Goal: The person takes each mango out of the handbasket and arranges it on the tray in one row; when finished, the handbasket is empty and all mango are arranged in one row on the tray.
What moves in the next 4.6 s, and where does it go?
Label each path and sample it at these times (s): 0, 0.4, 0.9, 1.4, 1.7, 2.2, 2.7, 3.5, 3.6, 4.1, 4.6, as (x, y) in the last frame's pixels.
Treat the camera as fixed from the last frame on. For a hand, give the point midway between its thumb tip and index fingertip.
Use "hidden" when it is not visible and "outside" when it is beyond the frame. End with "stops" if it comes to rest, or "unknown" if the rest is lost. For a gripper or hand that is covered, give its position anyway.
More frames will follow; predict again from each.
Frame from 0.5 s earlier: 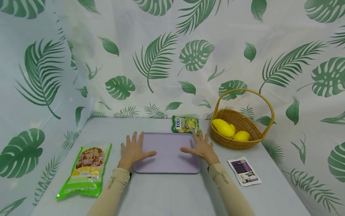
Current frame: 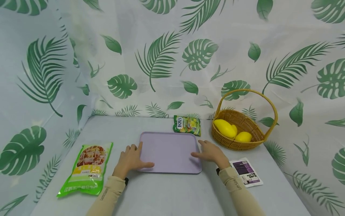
yellow mango: (224, 128) (224, 128) (224, 128) (222, 126) (221, 126) (223, 125) (223, 124) (212, 128) (210, 129) (198, 133) (182, 138)
left hand: (153, 152) (150, 161) stops
right hand: (201, 147) (213, 136) (226, 127) (226, 125) (225, 125) (227, 124) (227, 122) (215, 125) (212, 126) (202, 131) (185, 135)

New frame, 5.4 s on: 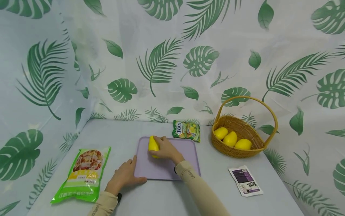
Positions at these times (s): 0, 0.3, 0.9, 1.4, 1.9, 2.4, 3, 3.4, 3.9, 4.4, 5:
yellow mango: (154, 146) (149, 146) (143, 145) stops
right hand: (157, 144) (152, 143) (148, 141) (149, 140) (159, 138) (175, 137) (201, 133) (220, 132) (235, 135) (243, 139) (244, 140)

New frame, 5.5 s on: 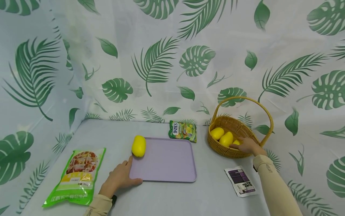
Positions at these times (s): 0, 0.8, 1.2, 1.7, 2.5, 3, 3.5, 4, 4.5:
yellow mango: (237, 143) (236, 140) (229, 136) (216, 133) (194, 136) (177, 139) (165, 141) (161, 145) (156, 146)
right hand: (239, 141) (239, 133) (232, 130) (221, 129) (196, 133) (179, 136) (167, 140) (162, 142) (158, 144)

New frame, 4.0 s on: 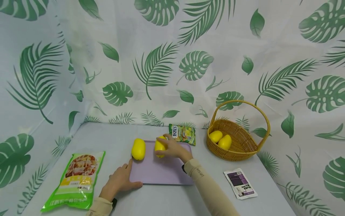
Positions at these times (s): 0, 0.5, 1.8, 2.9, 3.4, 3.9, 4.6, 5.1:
yellow mango: (161, 147) (156, 149) (153, 149) stops
right hand: (162, 145) (157, 147) (163, 145) (193, 136) (208, 133) (219, 135) (227, 139) (228, 140)

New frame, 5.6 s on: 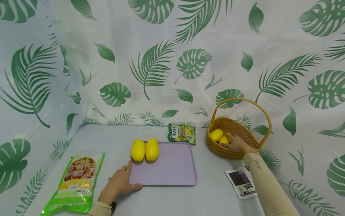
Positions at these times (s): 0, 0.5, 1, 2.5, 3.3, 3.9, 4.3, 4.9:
yellow mango: (224, 141) (226, 140) (227, 139) (214, 135) (201, 137) (181, 144) (172, 149) (167, 149)
right hand: (228, 139) (229, 139) (231, 136) (219, 133) (206, 136) (185, 143) (175, 147) (170, 148)

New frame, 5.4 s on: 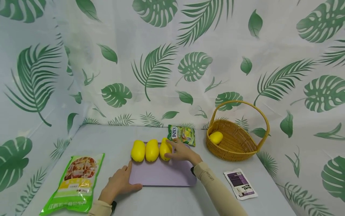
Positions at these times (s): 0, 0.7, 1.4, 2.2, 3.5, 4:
right hand: (171, 147) (187, 143) (202, 138) (222, 130) (219, 135) (219, 137)

